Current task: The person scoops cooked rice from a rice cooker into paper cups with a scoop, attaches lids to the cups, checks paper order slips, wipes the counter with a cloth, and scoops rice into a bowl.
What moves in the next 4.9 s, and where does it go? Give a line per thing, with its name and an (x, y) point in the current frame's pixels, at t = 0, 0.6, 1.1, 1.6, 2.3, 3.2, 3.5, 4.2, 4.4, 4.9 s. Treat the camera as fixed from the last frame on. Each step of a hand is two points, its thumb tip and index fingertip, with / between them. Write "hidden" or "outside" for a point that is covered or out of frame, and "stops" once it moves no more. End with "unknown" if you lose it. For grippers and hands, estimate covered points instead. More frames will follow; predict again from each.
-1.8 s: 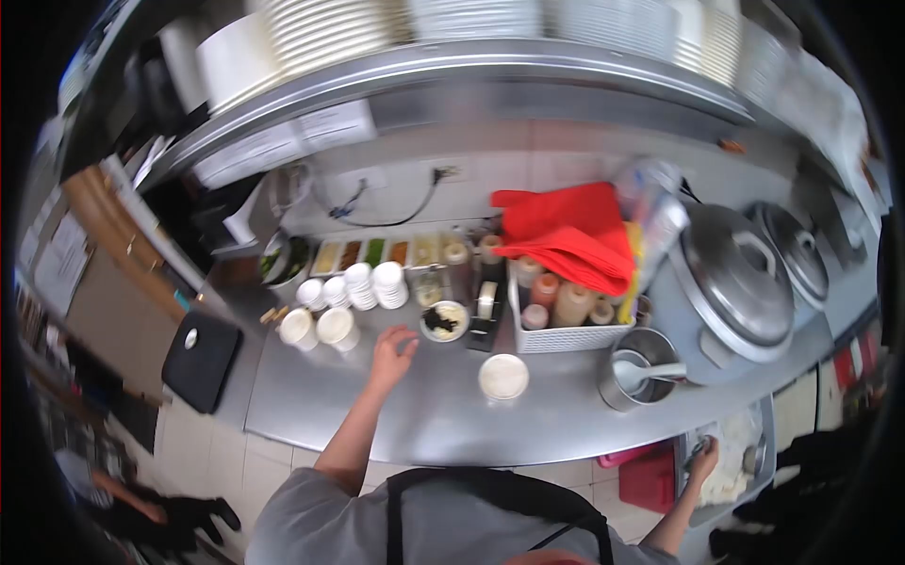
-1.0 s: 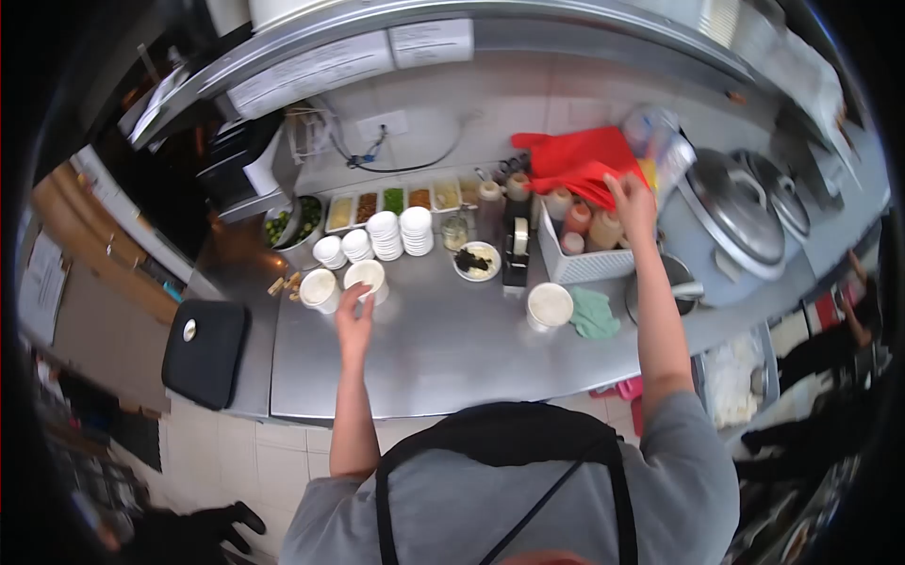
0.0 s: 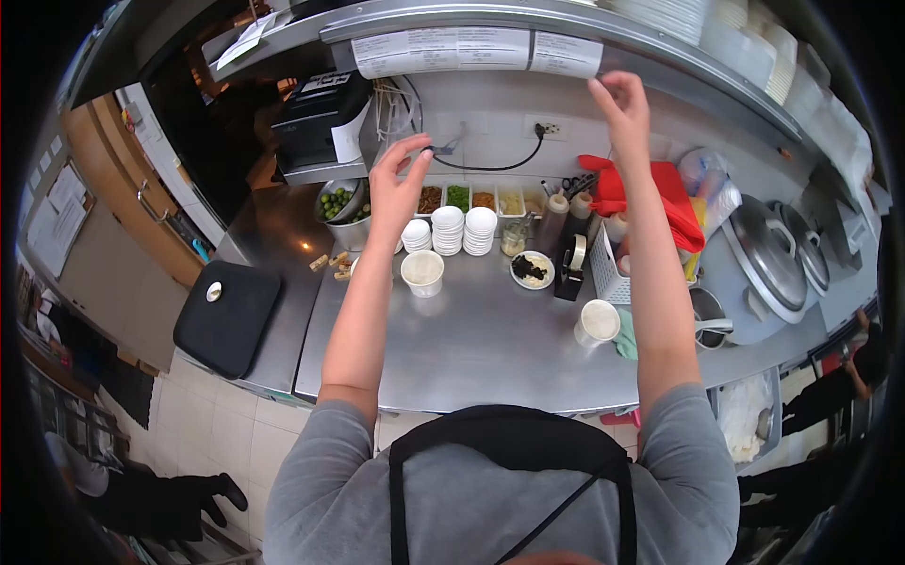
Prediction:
lidded paper cup of rice: (597, 323) (597, 323) (597, 323) (515, 300) (466, 268) stops
white bowl: hidden hidden hidden hidden hidden hidden hidden hidden (588, 427) (692, 410)
left hand: (427, 156)/(426, 143) (493, 264)/(493, 256) (573, 355)/(580, 322) (522, 325)/(533, 303) (484, 379)/(473, 356) unknown
right hand: (592, 91)/(605, 75) (574, 73)/(571, 46) (655, 349)/(656, 340) (580, 470)/(578, 467) (554, 384)/(555, 382) (556, 383)/(555, 381) (556, 382)/(555, 380) (573, 390)/(571, 388) (597, 430)/(600, 419) (694, 423)/(698, 412)

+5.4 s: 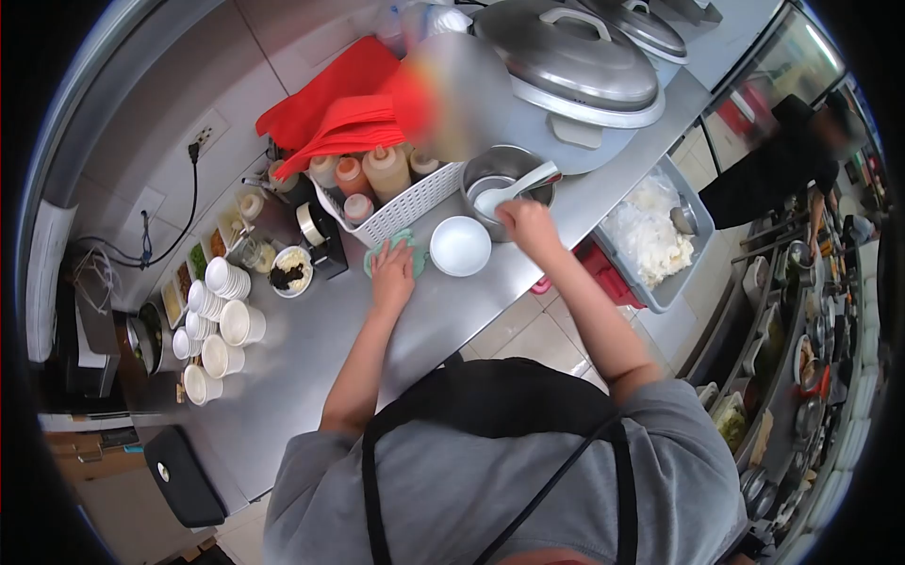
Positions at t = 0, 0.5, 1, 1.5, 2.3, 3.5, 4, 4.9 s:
white bowl: (460, 246) (464, 245) (445, 248) (421, 252) (501, 35) stops
white rice paddle: (512, 191) (522, 118) (556, 5) outside (529, 2) (512, 24) (526, 5) (518, 6)
steel rice cooker lid: (568, 54) (568, 54) (573, 56) (625, 15) stops
left hand: (412, 261)/(413, 247) (439, 243)/(429, 234) (411, 268)/(399, 259) (415, 278)/(383, 275) (490, 57)/(460, 48) (486, 62)/(451, 54) stops
right hand: (503, 219)/(503, 216) (551, 123)/(546, 117) (580, 18)/(572, 17) outside (523, 16)/(520, 13) (525, 25)/(522, 26) (523, 22)/(522, 25) (519, 17)/(518, 17)

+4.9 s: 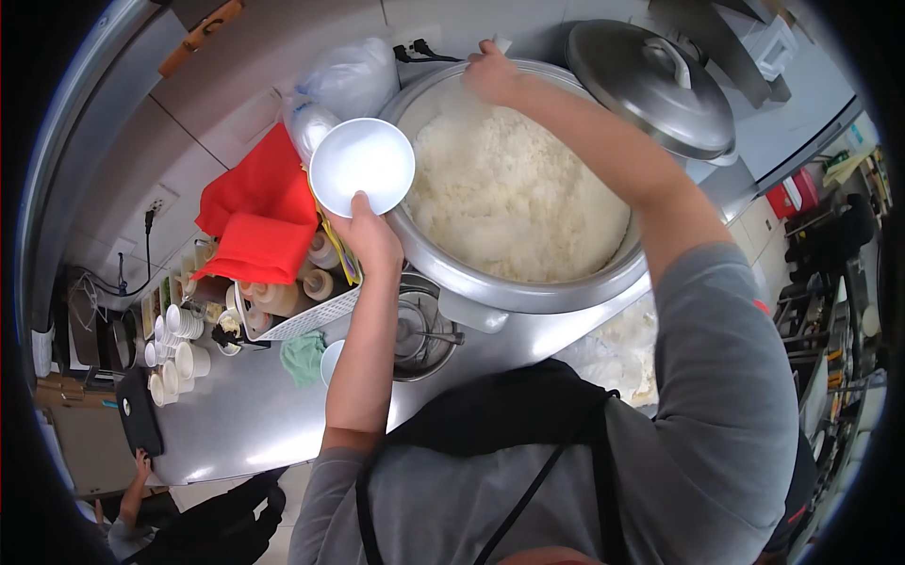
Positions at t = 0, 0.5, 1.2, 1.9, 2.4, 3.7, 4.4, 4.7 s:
white bowl: (362, 168) (360, 161) (357, 154) (354, 175) (354, 163) (451, 145) (422, 144) (426, 148)
white rice paddle: (482, 68) (461, 159) (517, 179) (514, 204) (515, 215) (529, 102) (530, 170) (527, 192)
left hand: (363, 194)/(330, 175) (370, 192)/(337, 165) (361, 189)/(344, 159) (348, 197)/(358, 157) (350, 186)/(359, 147) (402, 135)/(446, 122) (370, 133)/(418, 123) (375, 136)/(423, 126)
right hand: (480, 86)/(479, 85) (473, 209)/(471, 208) (564, 170)/(528, 164) (524, 215)/(511, 208) (519, 220)/(504, 212) (530, 119)/(497, 114) (551, 173)/(535, 170) (529, 201)/(514, 195)

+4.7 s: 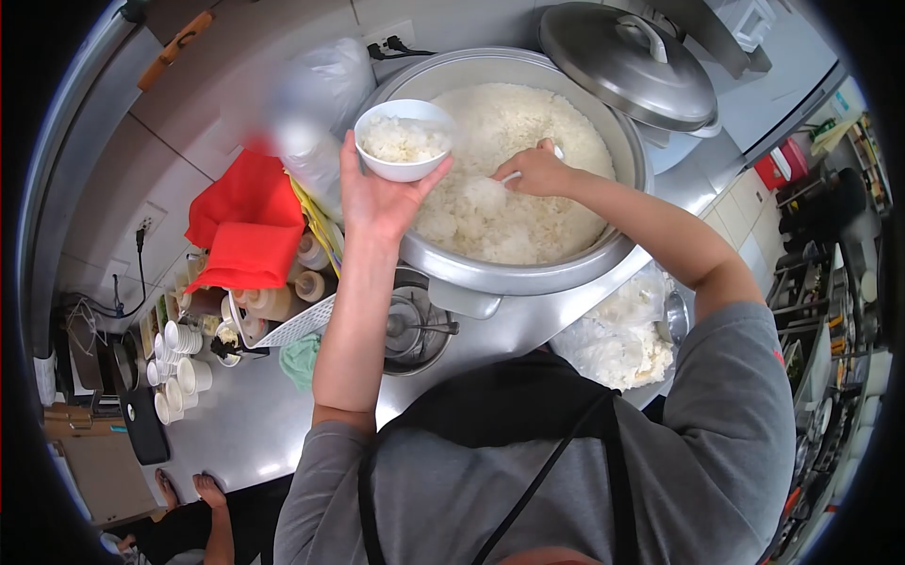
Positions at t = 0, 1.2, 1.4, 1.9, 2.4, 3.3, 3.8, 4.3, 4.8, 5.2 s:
white bowl: (403, 140) (439, 149) (446, 150) (449, 154) (452, 158) (460, 160) (479, 177) (463, 177) (440, 157) (378, 191)
white rice paddle: (509, 177) (506, 115) (504, 112) (492, 148) (490, 137) (527, 117) (526, 136) (525, 155) (541, 121) (466, 176)
right hand: (512, 185)/(497, 181) (586, 124)/(526, 96) (582, 135)/(522, 101) (581, 162)/(526, 144) (568, 163)/(516, 140) (584, 153)/(546, 115) (597, 165)/(531, 143) (584, 162)/(519, 159) (564, 184)/(547, 136) (506, 203)/(459, 160)

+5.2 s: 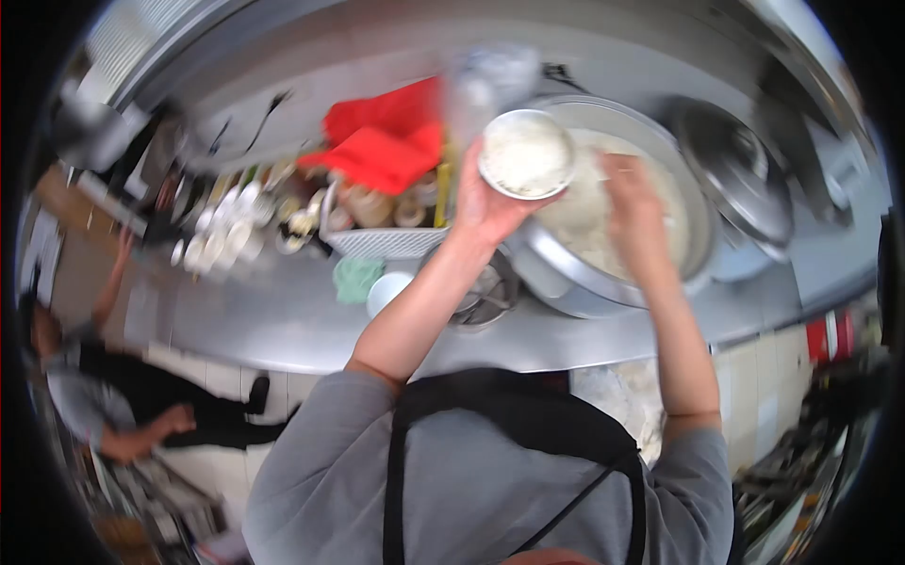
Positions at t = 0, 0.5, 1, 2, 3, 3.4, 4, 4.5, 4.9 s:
green cloth: (356, 278) (356, 278) (356, 278) (330, 309) (361, 283) stops
white bowl: (526, 154) (266, 280) (290, 270) stops
white bowl: (389, 294) (389, 294) (389, 294) (389, 294) (357, 281) (401, 233) (449, 217) (440, 197) (473, 163)
white rice paddle: (597, 167) (681, 147) (659, 146) (678, 152) (681, 248) (676, 258) (683, 211) (648, 258) (643, 257)
left hand: (474, 134)/(523, 124) (242, 292)/(258, 272) (286, 302)/(287, 300) (312, 304)/(304, 292) (345, 295)/(342, 268) (392, 253)/(390, 225) (437, 239)/(435, 209) (434, 220)/(436, 195) (453, 181)/(463, 160)
right hand: (613, 199)/(598, 153) (695, 175)/(695, 156) (680, 169)/(678, 151) (706, 173)/(700, 151) (688, 255)/(677, 242) (680, 266)/(669, 254) (689, 222)/(689, 221) (647, 265)/(647, 259) (635, 269)/(631, 261)

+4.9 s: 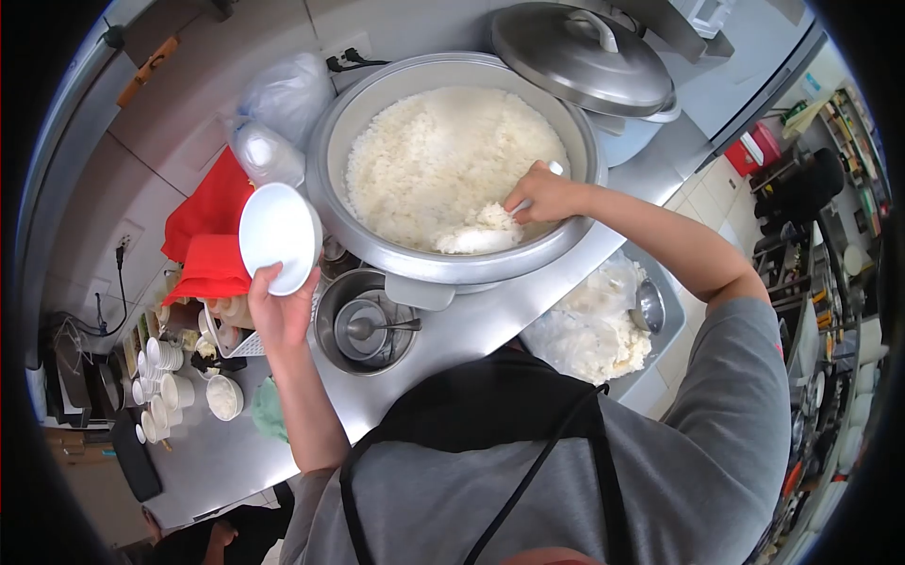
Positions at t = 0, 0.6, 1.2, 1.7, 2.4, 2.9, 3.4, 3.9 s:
white bowl: (280, 239) (335, 162) (332, 177) (348, 168) (367, 162) (377, 158) (386, 146) (391, 142)
white rice paddle: (522, 205) (529, 150) (499, 217) (535, 89) (518, 135) (515, 176) (512, 195) (535, 184)
left hand: (277, 267)/(279, 230) (268, 172)/(317, 137) (269, 187)/(312, 154) (288, 175)/(332, 148) (305, 164)/(348, 140) (314, 159)/(358, 135) (322, 146)/(365, 126) (337, 136)/(380, 119)
right hand: (519, 223)/(511, 215) (548, 144)/(546, 141) (512, 221)/(511, 218) (526, 118)/(528, 118) (535, 137)/(536, 133) (522, 180)/(520, 176) (517, 205)/(512, 203) (538, 191)/(541, 190)

